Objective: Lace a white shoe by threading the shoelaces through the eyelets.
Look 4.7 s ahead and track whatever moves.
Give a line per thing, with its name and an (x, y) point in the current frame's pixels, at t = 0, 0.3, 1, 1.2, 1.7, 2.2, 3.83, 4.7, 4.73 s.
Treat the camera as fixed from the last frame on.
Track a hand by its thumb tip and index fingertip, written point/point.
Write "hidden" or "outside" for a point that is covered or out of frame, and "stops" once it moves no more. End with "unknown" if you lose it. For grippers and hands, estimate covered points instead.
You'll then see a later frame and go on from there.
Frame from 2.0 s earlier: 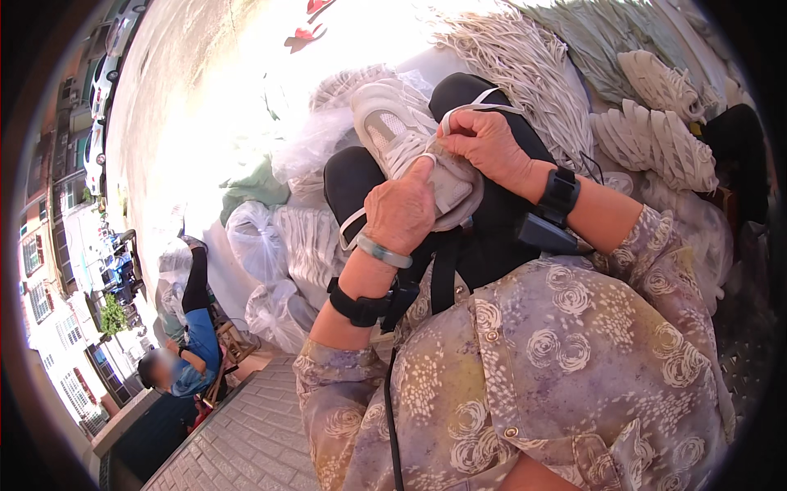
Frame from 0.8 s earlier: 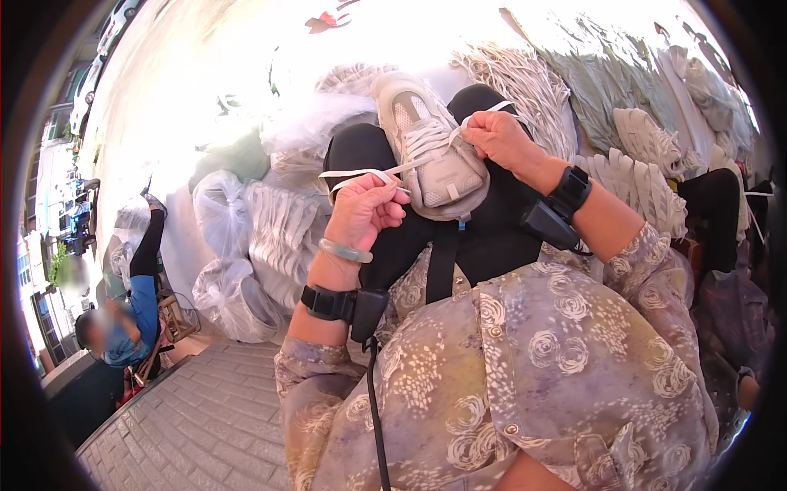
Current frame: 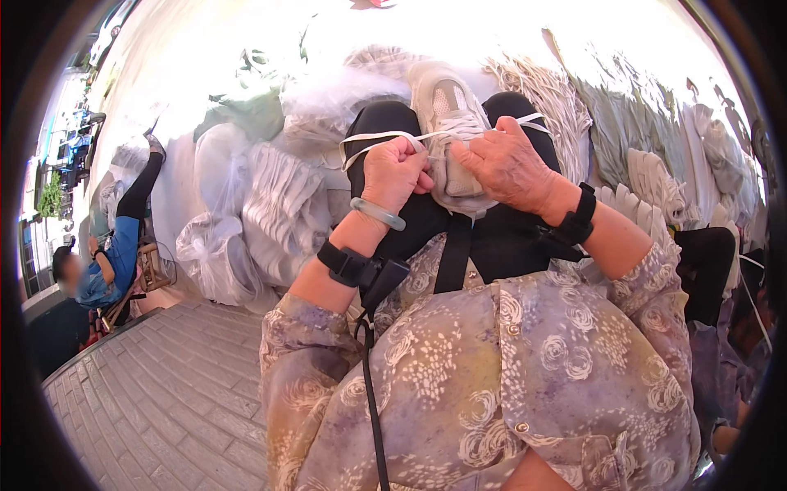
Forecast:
white mesh shoe upper: (450, 133) (453, 135) (452, 130) (453, 127) (452, 125) (461, 136) (451, 137) (440, 117) (441, 117)
flat white shoelace: (454, 129) (453, 127) (453, 126) (453, 124) (453, 122) (465, 132) (462, 138) (476, 132) (477, 132)
left hand: (428, 150)/(429, 155) (429, 146)/(429, 157) (450, 174)/(433, 150) (444, 172)/(435, 159) (438, 163)/(440, 149) (424, 153)/(423, 132) (440, 140)/(442, 134) (465, 147)/(462, 140) (465, 146)/(461, 140)
right hand: (477, 167)/(468, 155) (478, 157)/(474, 146) (465, 162)/(458, 152) (454, 163)/(457, 158) (466, 158)/(466, 160) (610, 207)/(614, 209) (572, 198)/(572, 178) (487, 152)/(485, 150) (487, 152)/(485, 149)

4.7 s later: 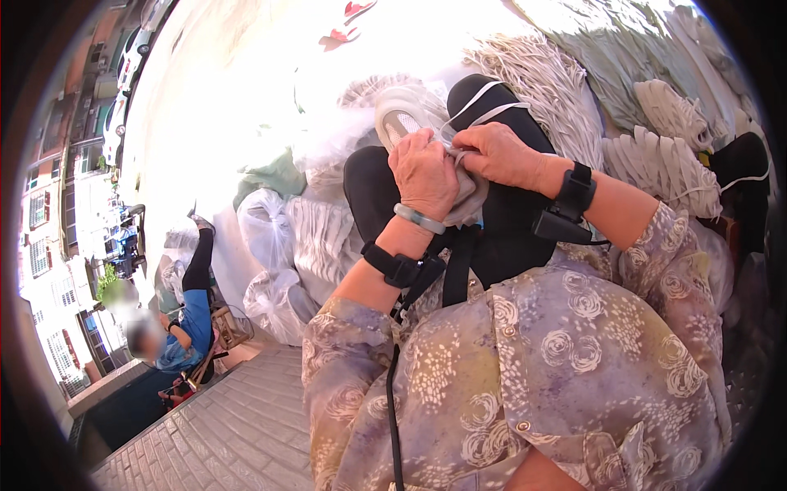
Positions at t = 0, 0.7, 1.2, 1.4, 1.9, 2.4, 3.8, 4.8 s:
white mesh shoe upper: (421, 135) (428, 152) (439, 146) stops
flat white shoelace: (450, 140) (428, 151) (436, 145) (438, 148) (437, 152) (435, 151) (439, 149) (442, 144)
left hand: (445, 156)/(440, 152) (324, 300)/(320, 302) (414, 181)/(407, 179) (426, 207)/(423, 218) (392, 241)/(389, 239) (352, 261)/(351, 255) (391, 238)/(397, 246) (394, 180)/(405, 188)
right hand: (464, 156)/(464, 152) (464, 165)/(462, 138) (467, 129)/(469, 127) (472, 140)/(468, 136) (490, 163)/(486, 155) (585, 148)/(579, 134) (489, 158)/(490, 163) (474, 141)/(476, 142)

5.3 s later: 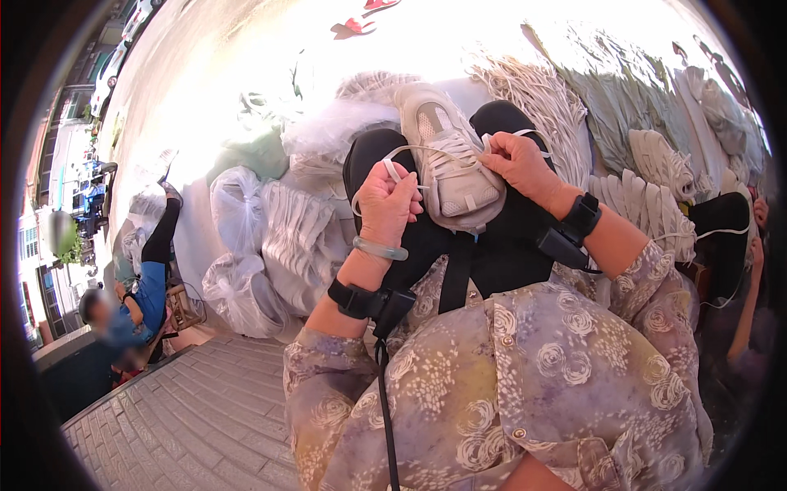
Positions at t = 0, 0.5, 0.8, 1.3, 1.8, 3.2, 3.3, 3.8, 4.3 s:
left hand: (414, 175)/(408, 175) (421, 173)/(416, 169) (429, 163)/(416, 162) (448, 201)/(429, 181) (435, 186)/(431, 183) (420, 172)/(404, 158) (418, 168)/(406, 154) (401, 173)/(403, 154) (402, 175)/(404, 163)
right hand: (481, 156)/(495, 160) (493, 159)/(499, 161) (500, 154)/(504, 159) (453, 188)/(450, 181) (445, 183)/(452, 177) (571, 209)/(569, 194) (552, 201)/(550, 183) (500, 193)/(499, 181) (496, 191)/(500, 192)

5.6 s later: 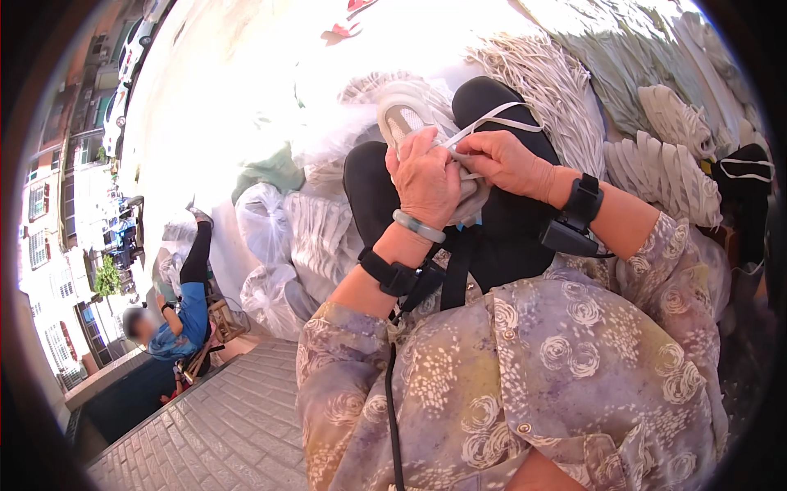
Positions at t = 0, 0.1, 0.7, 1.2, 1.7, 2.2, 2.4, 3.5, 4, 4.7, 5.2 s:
white mesh shoe upper: (424, 137) (424, 135) (430, 152) stops
flat white shoelace: (450, 142) (454, 141) (431, 157) (433, 154) (431, 155) (428, 155) (431, 155) stops
left hand: (450, 165)/(446, 159) (449, 160)/(447, 157) (321, 280)/(319, 279) (402, 193)/(394, 192) (404, 198)/(397, 199) (374, 218)/(373, 223) (380, 223)/(377, 227) (345, 260)/(344, 260) (390, 256)/(389, 268) (388, 195)/(397, 205) (379, 194)/(389, 198)
right hand: (468, 163)/(466, 161) (466, 167)/(465, 155) (465, 155)/(476, 136) (455, 129)/(458, 132) (458, 128)/(466, 144) (453, 127)/(462, 144) (451, 131)/(456, 144) (593, 141)/(593, 137) (520, 168)/(521, 184) (472, 147)/(470, 149) (469, 146)/(470, 152)

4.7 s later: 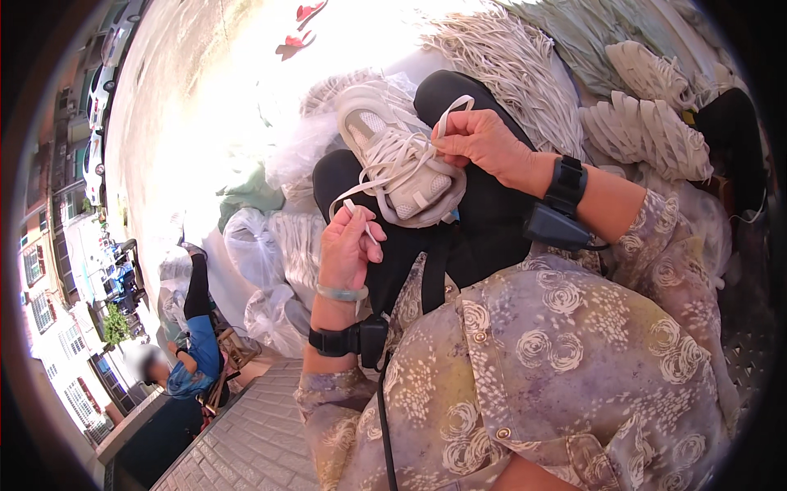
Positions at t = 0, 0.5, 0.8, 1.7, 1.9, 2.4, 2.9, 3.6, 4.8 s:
white mesh shoe upper: (398, 155) (399, 156) (399, 155) (398, 155) (401, 153) (407, 148) (412, 145) (404, 149) (407, 149)
left hand: (359, 209)/(370, 216) (349, 209)/(360, 211) (353, 212)/(364, 214) (360, 216)/(362, 211) (366, 212)/(366, 207) (372, 188)/(371, 182) (380, 180)/(380, 173) (410, 200)/(391, 195) (376, 183)/(355, 180)
right hand: (434, 144)/(433, 146) (432, 144)/(434, 149) (429, 144)/(430, 147) (428, 150)/(440, 146) (430, 149)/(444, 148) (447, 146)/(452, 143) (455, 142)/(459, 137) (436, 163)/(446, 153) (487, 170)/(496, 165)

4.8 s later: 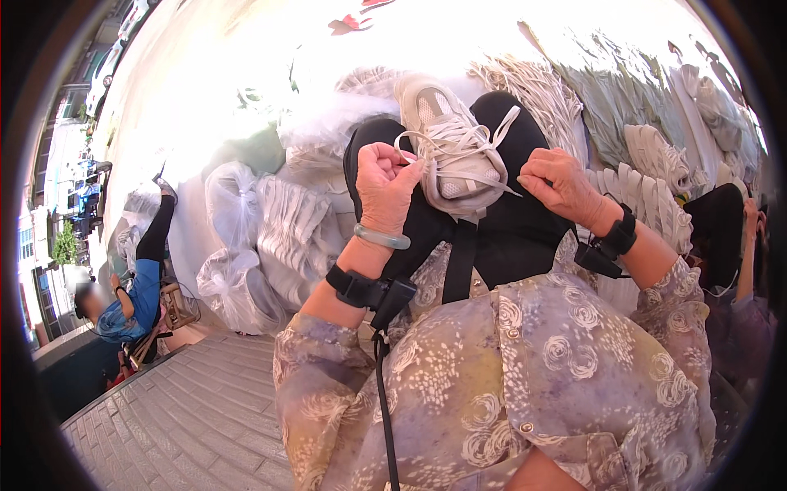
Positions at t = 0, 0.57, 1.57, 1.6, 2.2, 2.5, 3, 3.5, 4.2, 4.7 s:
white mesh shoe upper: (451, 145) (451, 144) (446, 146) (445, 146) (447, 149) (443, 147) (442, 149) (442, 145) (482, 123) (550, 90)
flat white shoelace: (455, 144) (460, 141) (449, 149) (448, 150) (449, 151) (448, 149) (446, 152) (449, 151) (509, 101) (584, 96)
left hand: (420, 161)/(399, 153) (446, 173)/(444, 156) (379, 249)/(378, 246) (382, 248)/(379, 243) (403, 165)/(392, 141) (399, 178)/(390, 151) (402, 201)/(399, 180) (357, 191)/(359, 182) (395, 181)/(397, 170) (431, 179)/(407, 169)
right hand: (524, 185)/(532, 183) (493, 174)/(504, 160) (491, 171)/(490, 163) (492, 169)/(491, 163) (489, 141)/(493, 143) (493, 190)/(496, 178) (505, 184)/(512, 182) (490, 177)/(492, 155) (537, 129)/(530, 133) (593, 117)/(575, 115)

